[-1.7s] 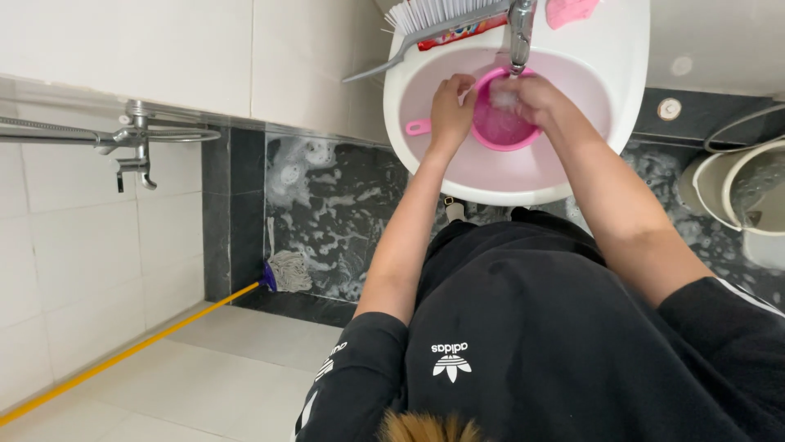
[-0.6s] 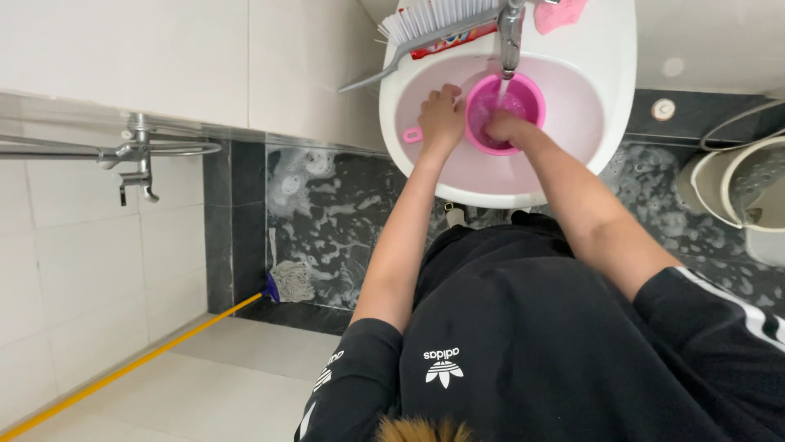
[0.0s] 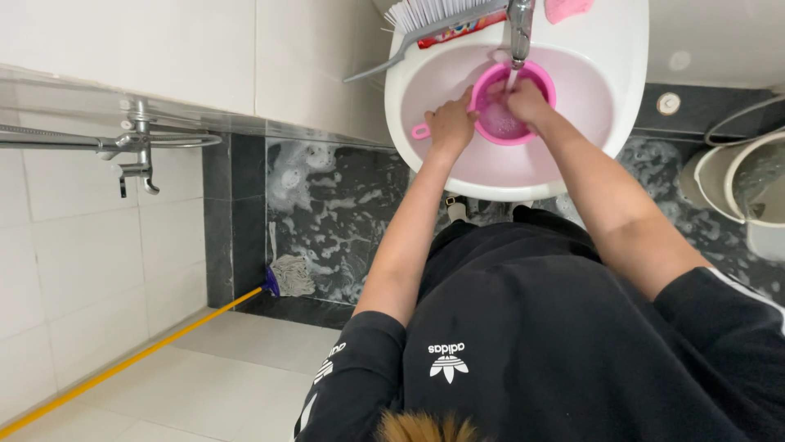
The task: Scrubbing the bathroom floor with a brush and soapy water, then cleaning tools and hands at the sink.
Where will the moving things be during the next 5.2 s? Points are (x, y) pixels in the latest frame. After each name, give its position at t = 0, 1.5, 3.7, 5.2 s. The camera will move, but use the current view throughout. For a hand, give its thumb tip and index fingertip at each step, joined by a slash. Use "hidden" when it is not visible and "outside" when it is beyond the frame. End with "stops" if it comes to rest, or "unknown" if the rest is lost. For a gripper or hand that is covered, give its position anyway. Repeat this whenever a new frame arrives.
pink plastic water dipper: (508, 104) (505, 108) (511, 106) outside
left hand: (475, 114)/(471, 86) (478, 96)/(474, 87) (473, 87)/(464, 83) (734, 344)/(720, 332)
right hand: (501, 100)/(489, 92) (511, 89)/(504, 82) outside outside

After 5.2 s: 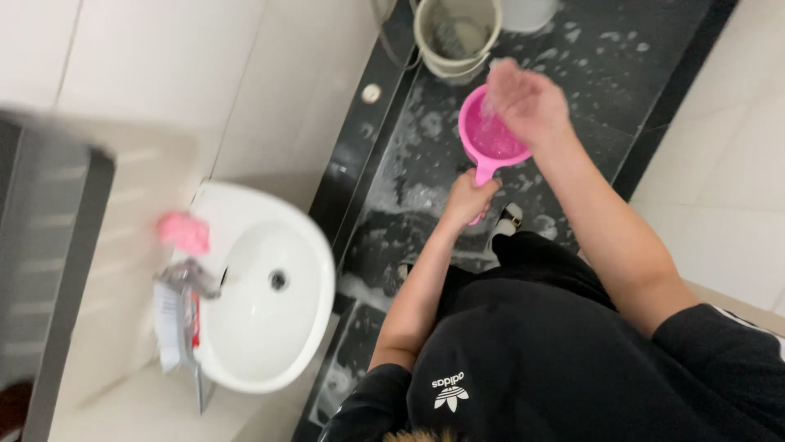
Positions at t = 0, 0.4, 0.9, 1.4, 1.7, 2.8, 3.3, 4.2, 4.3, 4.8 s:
pink plastic water dipper: (491, 131) (638, 69) (702, 11) outside outside (714, 129) (608, 151) (508, 238) (517, 255) (561, 329)
left hand: (499, 180)/(490, 184) (619, 123)/(606, 127) (667, 58)/(651, 64) outside/(652, 4) outside/(652, 6) (665, 171)/(652, 169) (583, 198)/(576, 200) (491, 286)/(487, 281) (498, 303)/(494, 298) (537, 371)/(534, 363)
right hand: (528, 69)/(512, 62) (671, 57)/(650, 60) outside (694, 17)/(693, 6) outside (680, 142)/(671, 136) (647, 125)/(627, 123) (508, 219)/(498, 217) (520, 234)/(516, 230) (603, 304)/(585, 297)

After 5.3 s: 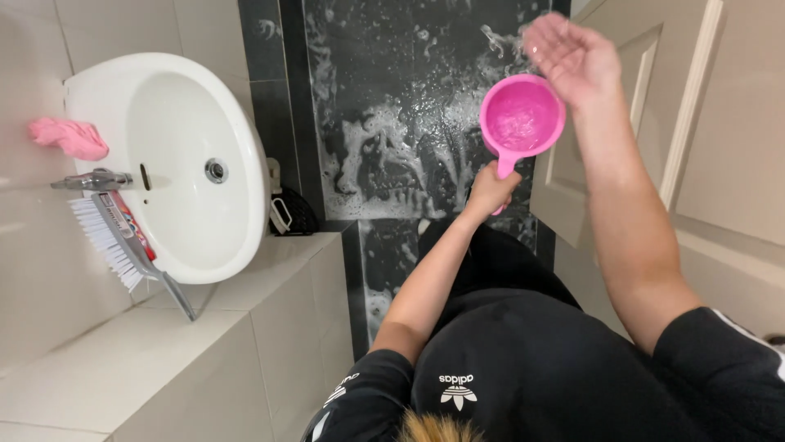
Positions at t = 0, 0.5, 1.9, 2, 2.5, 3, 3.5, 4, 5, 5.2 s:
pink plastic water dipper: (521, 119) (455, 199) (502, 201) (500, 197) (462, 118) outside outside outside (180, 222) (151, 214)
left hand: (517, 174)/(512, 175) (457, 248)/(452, 243) (505, 230)/(488, 224) (506, 222)/(488, 216) (468, 144)/(449, 139) outside outside outside (262, 229)/(257, 247) (311, 315)/(313, 322)
right hand: (571, 25)/(550, 17) (455, 171)/(450, 167) (540, 163)/(526, 159) (539, 156)/(527, 154) (492, 88)/(481, 88) outside outside outside (217, 266)/(206, 271) (271, 358)/(268, 365)

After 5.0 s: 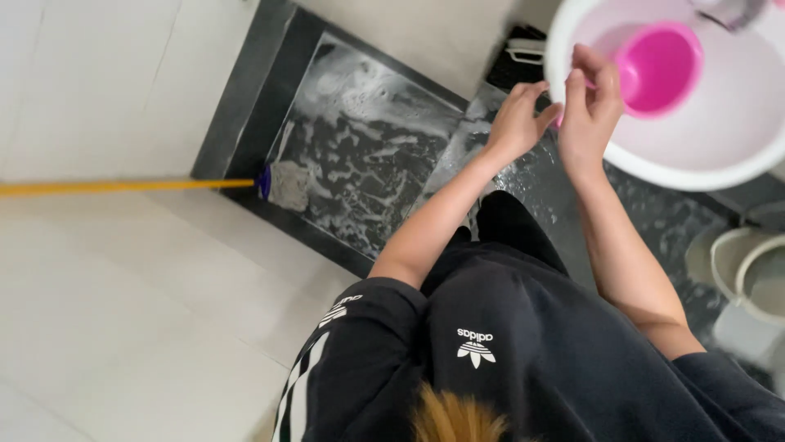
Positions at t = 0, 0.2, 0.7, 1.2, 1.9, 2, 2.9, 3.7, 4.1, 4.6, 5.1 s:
pink plastic water dipper: (650, 71) (690, 52) (690, 52) (690, 52) (690, 52) (690, 52) (690, 52) (690, 52) (690, 52) (690, 52) hidden
string mop with yellow handle: (153, 185) (153, 185) (153, 185) (153, 185) (219, 235) (224, 244) (321, 334) (528, 327) (630, 437) outside outside
left hand: (558, 106)/(544, 81) (442, 96)/(430, 86) (250, 144)/(239, 145) (220, 206)/(210, 212) (212, 225)/(205, 253) (211, 233)/(205, 268) (271, 343)/(280, 331) (540, 339)/(536, 315) outside outside outside
right hand: (574, 71)/(578, 50) (440, 57)/(433, 42) (242, 118)/(233, 114) (202, 181)/(199, 182) (133, 259)/(133, 254) (146, 282)/(155, 270) (218, 383)/(226, 357) (550, 426)/(528, 408) outside outside unknown

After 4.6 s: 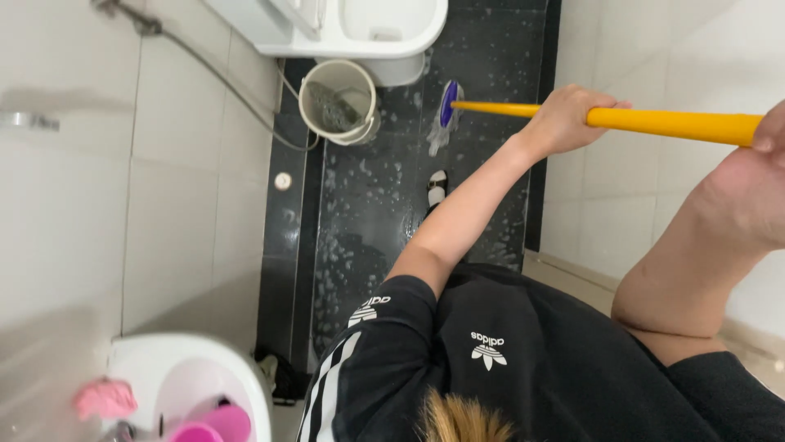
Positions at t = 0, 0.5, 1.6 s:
string mop with yellow handle: (595, 118) outside outside
left hand: (622, 113)/(617, 116) outside outside

